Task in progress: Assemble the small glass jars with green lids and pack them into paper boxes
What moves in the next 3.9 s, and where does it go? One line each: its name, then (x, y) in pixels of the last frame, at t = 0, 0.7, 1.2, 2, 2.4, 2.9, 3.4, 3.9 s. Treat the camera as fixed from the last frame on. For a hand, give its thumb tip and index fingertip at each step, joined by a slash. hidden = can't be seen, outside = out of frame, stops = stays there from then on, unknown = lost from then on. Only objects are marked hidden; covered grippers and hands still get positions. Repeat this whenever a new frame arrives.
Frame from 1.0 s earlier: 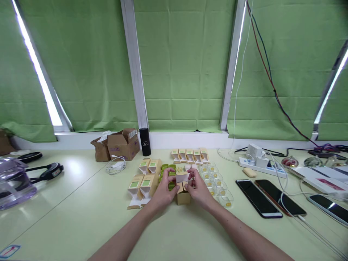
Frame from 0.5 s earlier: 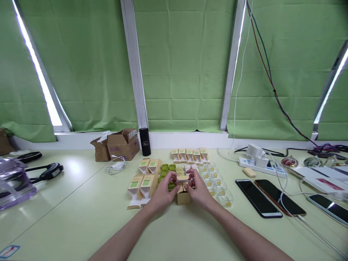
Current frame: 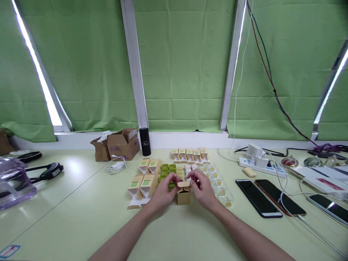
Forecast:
left hand: (180, 186)/(180, 184) (176, 186)/(178, 186) (176, 191)/(178, 191) (176, 194)/(176, 197) (176, 195)/(176, 198) (174, 184)/(181, 182) (171, 184)/(177, 185) (172, 185)/(178, 186)
right hand: (190, 181)/(188, 181) (190, 188)/(188, 189) (190, 190)/(189, 192) (191, 195)/(191, 197) (192, 197)/(191, 199) (194, 194)/(187, 186) (194, 187)/(189, 180) (196, 192)/(187, 181)

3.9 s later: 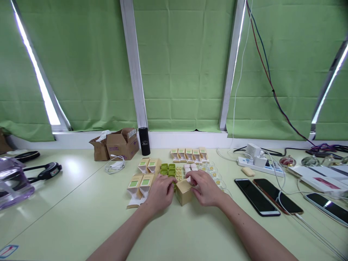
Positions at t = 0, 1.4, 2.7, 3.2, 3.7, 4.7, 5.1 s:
small brown paper box: (184, 192) (186, 193) hidden hidden hidden (165, 153) (165, 153)
left hand: (171, 184)/(177, 185) (184, 195)/(190, 186) (166, 160)/(169, 154) unknown
right hand: (196, 191)/(187, 180) (199, 175)/(195, 165) (195, 178)/(189, 168) (183, 198)/(184, 201) (180, 205)/(182, 207) stops

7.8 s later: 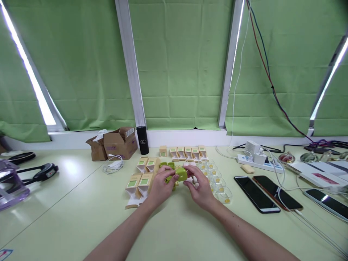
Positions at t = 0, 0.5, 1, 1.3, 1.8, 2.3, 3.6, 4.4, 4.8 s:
green square lid: (182, 174) (182, 174) (184, 173) (184, 177) (175, 172) (174, 168) (176, 170) stops
left hand: (178, 174)/(178, 178) (175, 173)/(176, 183) (177, 176)/(178, 174) (182, 182)/(181, 169) (177, 176)/(176, 165) (176, 173)/(171, 163) (177, 176)/(172, 165) (176, 176)/(174, 165) (176, 177)/(176, 165)
right hand: (186, 181)/(183, 168) (184, 181)/(182, 169) (185, 179)/(184, 170) (186, 180)/(184, 174) (192, 174)/(189, 171) (200, 190)/(197, 184) (193, 172)/(191, 166) (188, 174)/(189, 168) (187, 172)/(186, 168)

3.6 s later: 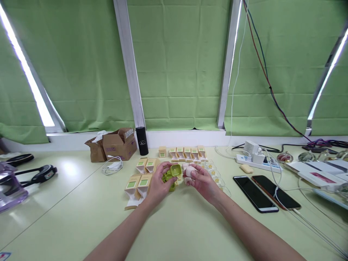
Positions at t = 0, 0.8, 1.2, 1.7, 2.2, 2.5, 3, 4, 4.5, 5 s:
green square lid: (176, 170) (176, 171) (177, 172) (178, 175) (179, 176) (180, 177) (180, 176) (179, 172) stops
small white jar piece: (190, 172) (191, 171) (188, 171) (186, 175) (185, 175) (186, 176) (185, 175) (183, 175) stops
left hand: (176, 177)/(171, 165) (175, 177)/(173, 166) (176, 178)/(175, 166) (179, 181)/(180, 168) (180, 182)/(181, 170) (182, 183)/(182, 171) (183, 182)/(183, 170) (183, 178)/(182, 167) stops
right hand: (192, 173)/(190, 166) (187, 174)/(188, 168) (186, 173)/(186, 168) (183, 176)/(184, 174) (182, 177)/(183, 176) (181, 177)/(183, 176) (182, 176)/(181, 171) (184, 181)/(182, 171) (184, 181)/(181, 175) (184, 180)/(180, 175)

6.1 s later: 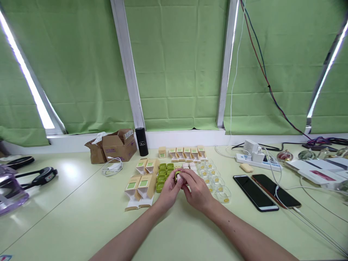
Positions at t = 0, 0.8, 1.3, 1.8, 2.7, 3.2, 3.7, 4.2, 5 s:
green square lid: (177, 176) (176, 176) (178, 173) (177, 172) (176, 170) (171, 168) (171, 168) (173, 167) (179, 175)
small white jar piece: hidden hidden (182, 177) (181, 176) (191, 167) (182, 192) (183, 193) stops
left hand: (183, 177)/(184, 170) (183, 177)/(184, 169) (180, 175)/(182, 166) (179, 173)/(183, 168) (178, 173)/(176, 165) (174, 170)/(170, 161) (174, 170)/(170, 160) (173, 171)/(171, 160) (176, 175)/(180, 168)
right hand: (184, 181)/(177, 173) (184, 181)/(177, 172) (184, 179)/(178, 173) (185, 180)/(176, 172) (193, 165)/(189, 164) (183, 196)/(180, 192) (175, 196)/(177, 196) (187, 177)/(185, 178) (184, 176)/(183, 173)

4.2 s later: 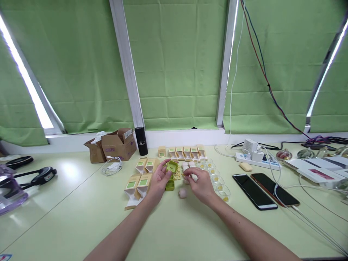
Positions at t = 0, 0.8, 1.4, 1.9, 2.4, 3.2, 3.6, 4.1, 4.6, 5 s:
green square lid: (172, 167) (178, 174) (181, 177) (181, 180) (181, 180) (181, 176) stops
left hand: (172, 171)/(171, 160) (175, 174)/(180, 167) (178, 177)/(182, 170) (179, 179)/(184, 172) (180, 180)/(186, 175) (179, 175)/(180, 168) (179, 175)/(178, 177) stops
right hand: (187, 176)/(184, 177) (183, 175)/(182, 172) (186, 177)/(180, 176) (185, 177)/(181, 179) (184, 178)/(181, 182) (185, 181)/(181, 170) stops

